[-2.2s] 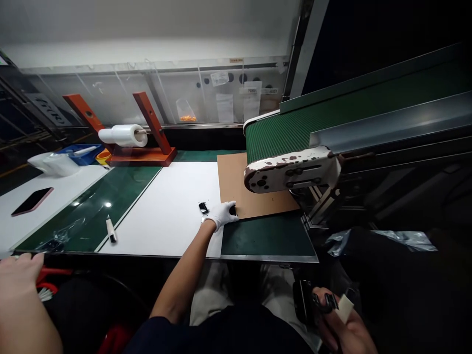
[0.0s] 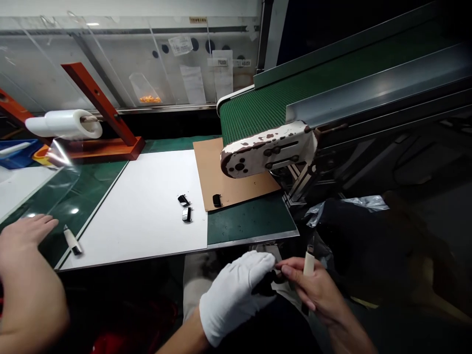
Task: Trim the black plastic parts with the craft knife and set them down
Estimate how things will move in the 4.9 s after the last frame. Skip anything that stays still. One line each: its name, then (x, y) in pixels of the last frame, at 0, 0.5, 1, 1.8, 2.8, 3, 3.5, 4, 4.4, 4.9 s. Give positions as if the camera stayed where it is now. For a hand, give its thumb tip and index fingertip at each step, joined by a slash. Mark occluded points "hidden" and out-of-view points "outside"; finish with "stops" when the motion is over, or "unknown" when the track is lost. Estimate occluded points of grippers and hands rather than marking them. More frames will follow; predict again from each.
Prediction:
craft knife with cream handle: (308, 267) (316, 265) (342, 240) (289, 262) (286, 260) (285, 260) (284, 262) (288, 267) (298, 276) (294, 274)
curved black plastic part: (265, 281) (263, 269) (260, 258) (267, 272) (267, 272) (266, 272) (265, 270) (268, 265) (268, 269) (277, 281)
left hand: (272, 291)/(276, 263) (263, 275)/(272, 255) (276, 280)/(263, 227) (287, 304)/(266, 229) (287, 301)/(264, 230) (286, 300)/(264, 231) (287, 296)/(263, 231) (291, 297)/(265, 225) (290, 309)/(264, 226) (297, 318)/(273, 231)
right hand: (280, 266)/(276, 274) (306, 254)/(303, 254) (329, 242)/(319, 238) (269, 321)/(283, 274) (271, 314)/(280, 266) (271, 312)/(280, 268) (272, 308)/(284, 275) (279, 312)/(286, 280) (281, 322)/(291, 284) (279, 334)/(285, 284)

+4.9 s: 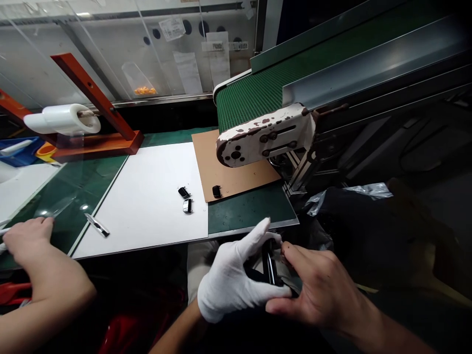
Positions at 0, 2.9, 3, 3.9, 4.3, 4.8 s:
craft knife with cream handle: (288, 258) hidden (287, 253) (273, 230) (270, 231) (269, 233)
curved black plastic part: (270, 264) (172, 223) stops
curved black plastic part: (217, 192) (214, 194) (221, 199) (255, 239) stops
left hand: (290, 298)/(268, 217) (224, 198)/(220, 184) (231, 208)/(221, 182) (276, 260)/(246, 199) (275, 259)/(245, 202) (272, 255)/(244, 202)

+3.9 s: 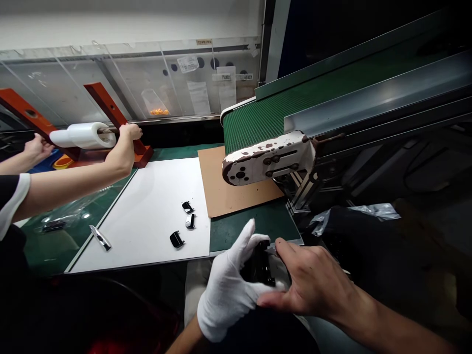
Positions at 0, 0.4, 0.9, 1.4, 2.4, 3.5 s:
craft knife with cream handle: (277, 253) (274, 254) (273, 256) (273, 256) (282, 266) (291, 275)
curved black plastic part: (260, 264) (258, 263) (258, 260) (257, 253) (268, 266) (251, 249)
left hand: (282, 287)/(251, 220) (280, 285)/(250, 222) (277, 280)/(249, 222) (277, 276)/(246, 218) (284, 295)/(261, 223) (255, 261)/(245, 213)
right hand: (258, 304)/(280, 266) (258, 299)/(278, 264) (259, 293)/(276, 263) (259, 291)/(274, 267) (270, 313)/(273, 265) (294, 251)/(272, 254)

